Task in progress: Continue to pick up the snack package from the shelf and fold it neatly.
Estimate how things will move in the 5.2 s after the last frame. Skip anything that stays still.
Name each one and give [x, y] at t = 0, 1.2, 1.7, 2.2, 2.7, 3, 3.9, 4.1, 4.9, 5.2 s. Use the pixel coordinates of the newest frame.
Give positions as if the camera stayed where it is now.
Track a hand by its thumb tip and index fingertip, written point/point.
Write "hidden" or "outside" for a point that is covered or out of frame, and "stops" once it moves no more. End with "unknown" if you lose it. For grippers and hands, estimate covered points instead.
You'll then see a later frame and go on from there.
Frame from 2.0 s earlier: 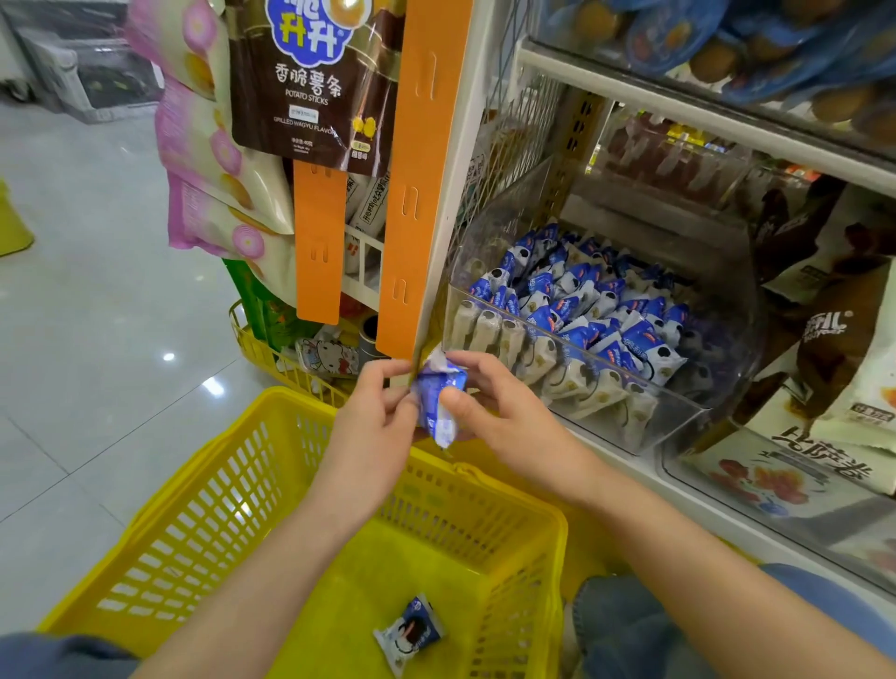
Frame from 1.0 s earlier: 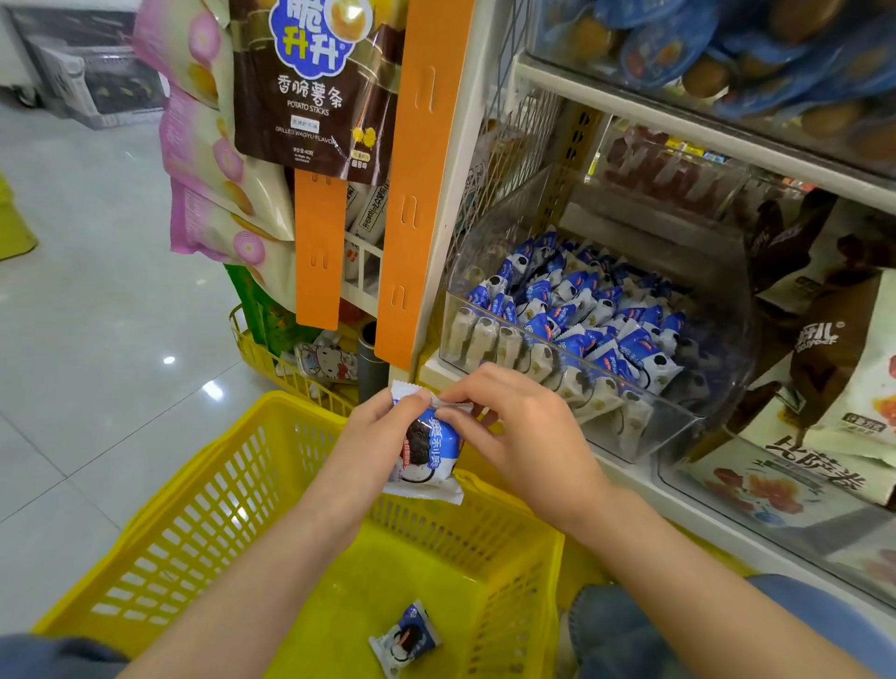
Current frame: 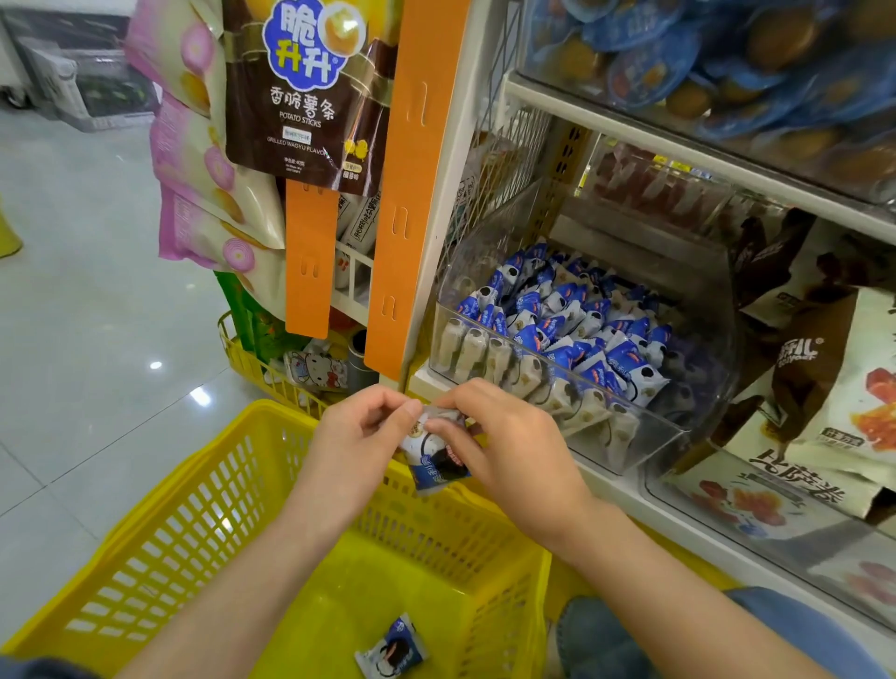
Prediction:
blue and white cookie packet: [435, 451] [405, 344] [401, 360] [454, 348] [490, 379] [515, 337] [508, 289] [501, 294] hidden hidden
blue and white cookie packet: hidden [511, 290] [499, 280] [427, 418] [412, 388] [406, 374] [410, 365] [417, 376] [436, 440] [452, 415]
left hand: [418, 401]/[430, 416] [407, 330]/[396, 322] [395, 326]/[412, 334] [461, 396]/[453, 349] [446, 366]/[443, 350] [427, 340]/[423, 325] [422, 326]/[420, 309] [421, 335]/[419, 330] [438, 389]/[455, 398] [464, 405]/[459, 399]
right hand: [423, 417]/[428, 410] [512, 298]/[524, 309] [533, 253]/[527, 253] [455, 336]/[460, 327] [480, 378]/[470, 352] [500, 310]/[511, 331] [505, 265]/[526, 293] [506, 248]/[501, 260] [444, 401]/[447, 402] [478, 380]/[480, 388]

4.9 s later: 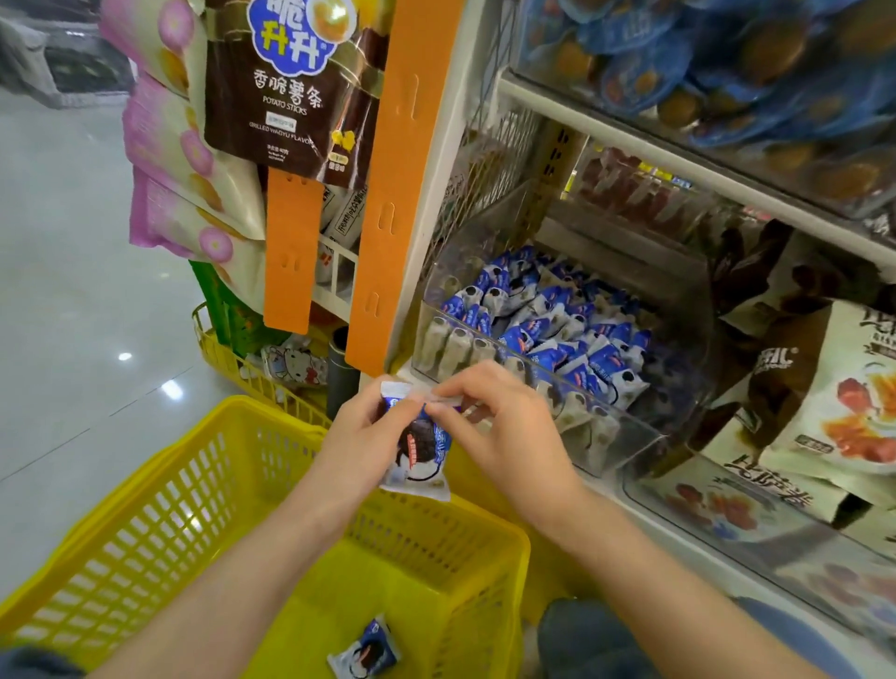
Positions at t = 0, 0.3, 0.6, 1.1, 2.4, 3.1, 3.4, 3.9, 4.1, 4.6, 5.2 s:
blue and white cookie packet: [417, 441] [435, 416] [430, 412] [414, 452] [424, 420] [421, 447] [407, 458] [418, 444] [422, 439] [429, 421] [424, 345]
left hand: [421, 389]/[438, 399] [446, 406]/[441, 400] [386, 380]/[403, 379] [415, 395]/[415, 419] [409, 415]/[408, 385] [417, 435]/[427, 409] [403, 429]/[423, 425] [403, 420]/[418, 401] [395, 437]/[419, 409] [432, 416]/[440, 399] [427, 346]/[433, 333]
right hand: [427, 402]/[430, 402] [461, 381]/[463, 390] [445, 438]/[452, 415] [417, 414]/[421, 411] [441, 390]/[433, 398] [418, 427]/[425, 421] [397, 446]/[407, 415] [414, 423]/[421, 399] [419, 422]/[431, 390] [439, 393]/[439, 399] [549, 311]/[557, 318]

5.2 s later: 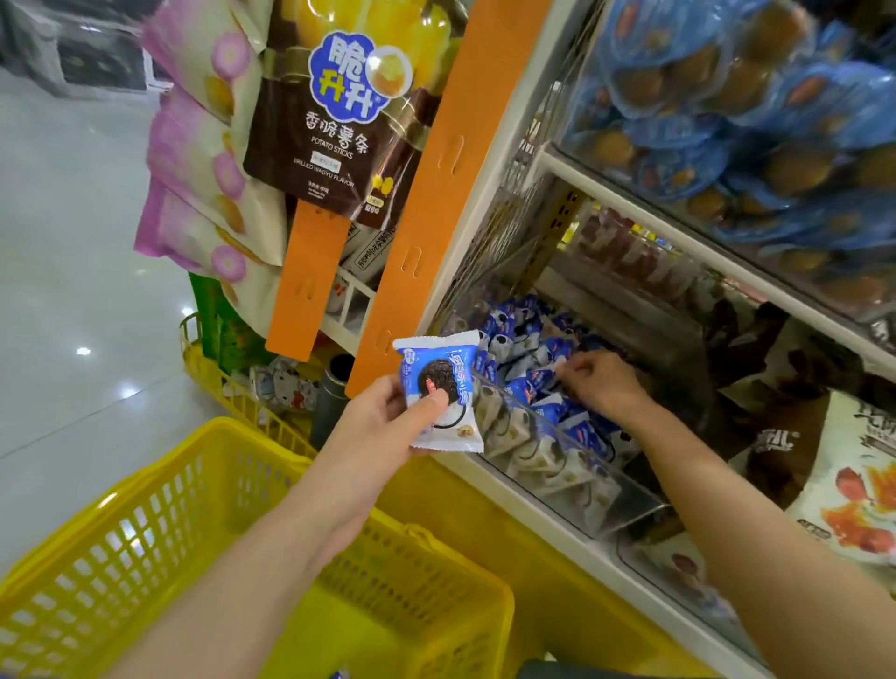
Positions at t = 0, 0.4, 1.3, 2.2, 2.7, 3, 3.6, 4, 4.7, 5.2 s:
blue and white cookie packet: [441, 392] [444, 385] [447, 498] [551, 342] [528, 356] [516, 357] hidden hidden hidden hidden
blue and white cookie packet: [539, 381] [531, 381] [441, 417] [441, 428] [442, 423] [443, 422] [436, 469] [435, 513] [442, 445] [428, 460]
left hand: [445, 393]/[450, 380] [444, 381]/[445, 375] [427, 393]/[449, 397] [457, 413]/[434, 378] [457, 407]/[435, 374] [457, 409]/[432, 373] [453, 442]/[446, 426] [442, 450]/[452, 462] [443, 467]/[438, 462] [387, 424]/[393, 448]
right hand: [554, 362]/[559, 369] [536, 362]/[541, 372] [470, 375]/[461, 426] [557, 329]/[564, 342] [526, 347]/[551, 361] [512, 342]/[536, 357] [460, 414]/[452, 405] [438, 439]/[441, 469] [482, 429]/[481, 435] [433, 505]/[450, 445]

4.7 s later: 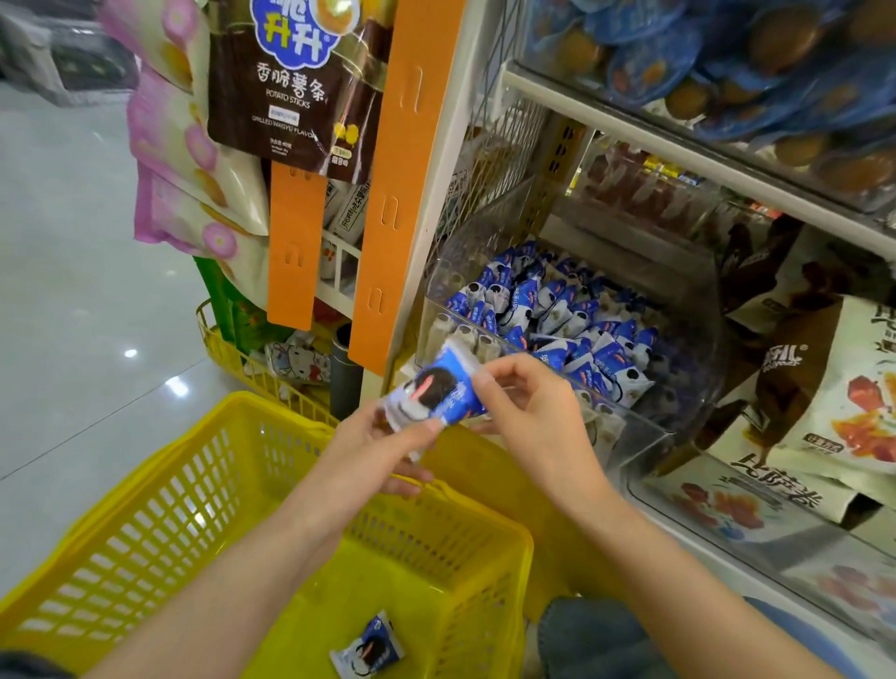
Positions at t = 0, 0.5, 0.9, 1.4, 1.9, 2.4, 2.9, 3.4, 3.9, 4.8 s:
blue and white cookie packet: [434, 393] [423, 410] [411, 449] [428, 459] [427, 469] [400, 400] [428, 420] [435, 424] [435, 429] [425, 413]
left hand: [437, 414]/[434, 411] [379, 377]/[385, 399] [401, 386]/[404, 406] [423, 405]/[427, 420] [424, 403]/[430, 420] [391, 373]/[427, 389] [422, 404]/[414, 378] [431, 416]/[426, 392] [432, 417]/[428, 405] [393, 390]/[414, 385]
right hand: [473, 374]/[471, 379] [434, 452]/[449, 396] [428, 399]/[426, 416] [440, 407]/[445, 428] [429, 418]/[437, 420] [415, 443]/[420, 434] [436, 397]/[438, 400] [441, 402]/[447, 407] [431, 410]/[428, 415] [417, 406]/[416, 384]

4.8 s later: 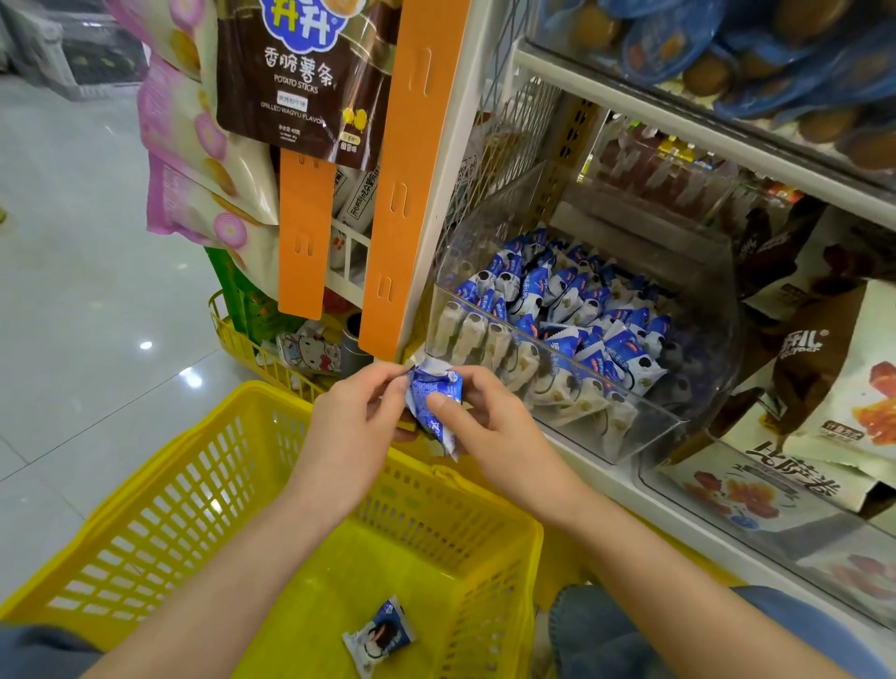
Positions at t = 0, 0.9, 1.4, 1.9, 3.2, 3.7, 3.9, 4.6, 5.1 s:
blue and white cookie packet: [435, 400] [427, 376] [437, 352] [441, 339] [480, 334] [567, 310] [567, 303] [559, 309] [551, 303]
blue and white cookie packet: hidden hidden [555, 309] [563, 307] [461, 407] [443, 375] stops
left hand: [404, 378]/[425, 373] [448, 381]/[446, 349] [447, 344]/[448, 331] [448, 328]/[441, 303] [490, 380]/[486, 344] [453, 347]/[454, 338] [453, 347]/[454, 337] [454, 341]/[449, 328] [453, 343]/[448, 331]
right hand: [428, 393]/[427, 371] [411, 427]/[425, 350] [558, 297]/[552, 302] [557, 319]/[562, 333] [500, 319]/[494, 345] [579, 283]/[584, 301] [586, 277]/[593, 298] [545, 306]/[558, 315] [543, 292]/[563, 293]

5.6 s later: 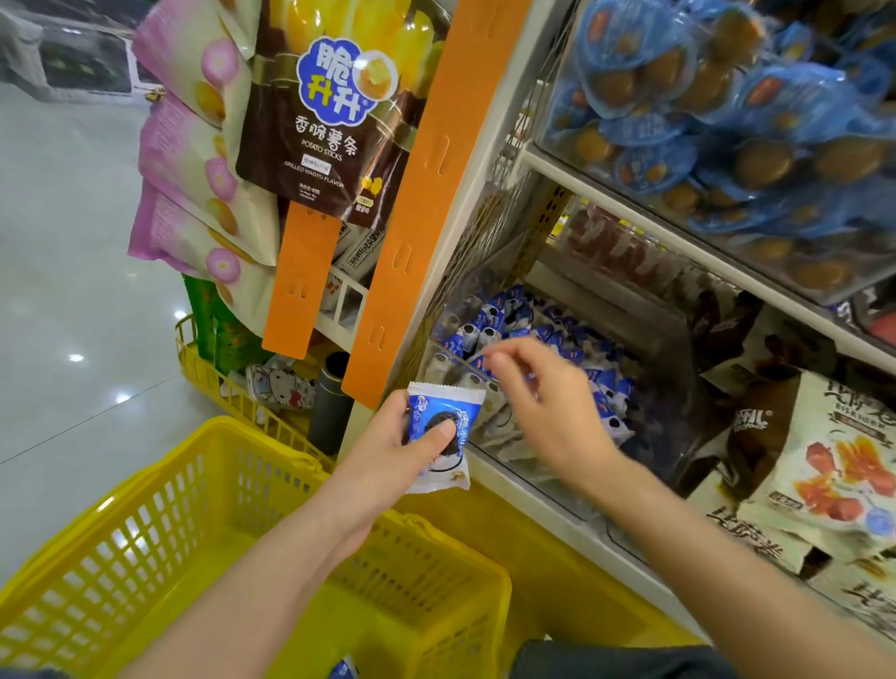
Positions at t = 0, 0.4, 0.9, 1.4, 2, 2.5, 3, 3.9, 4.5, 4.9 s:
blue and white cookie packet: [441, 437] [432, 484] [432, 470] [422, 451] [436, 509] [419, 436] [443, 461] [434, 472] [417, 475] [434, 468]
left hand: [452, 418]/[449, 395] [443, 436]/[445, 446] [445, 448]/[439, 446] [396, 426]/[409, 437] [430, 444]/[433, 467] [410, 424]/[436, 427] [423, 447]/[423, 418] [432, 459]/[438, 442] [400, 444]/[406, 447] [413, 450]/[435, 434]
right hand: [490, 356]/[478, 356] [440, 446]/[439, 450] [456, 434]/[457, 443] [433, 481]/[446, 418] [433, 458]/[441, 457] [422, 484]/[421, 475] [460, 427]/[449, 448] [436, 453]/[436, 450] [411, 457]/[410, 431] [433, 443]/[438, 423]

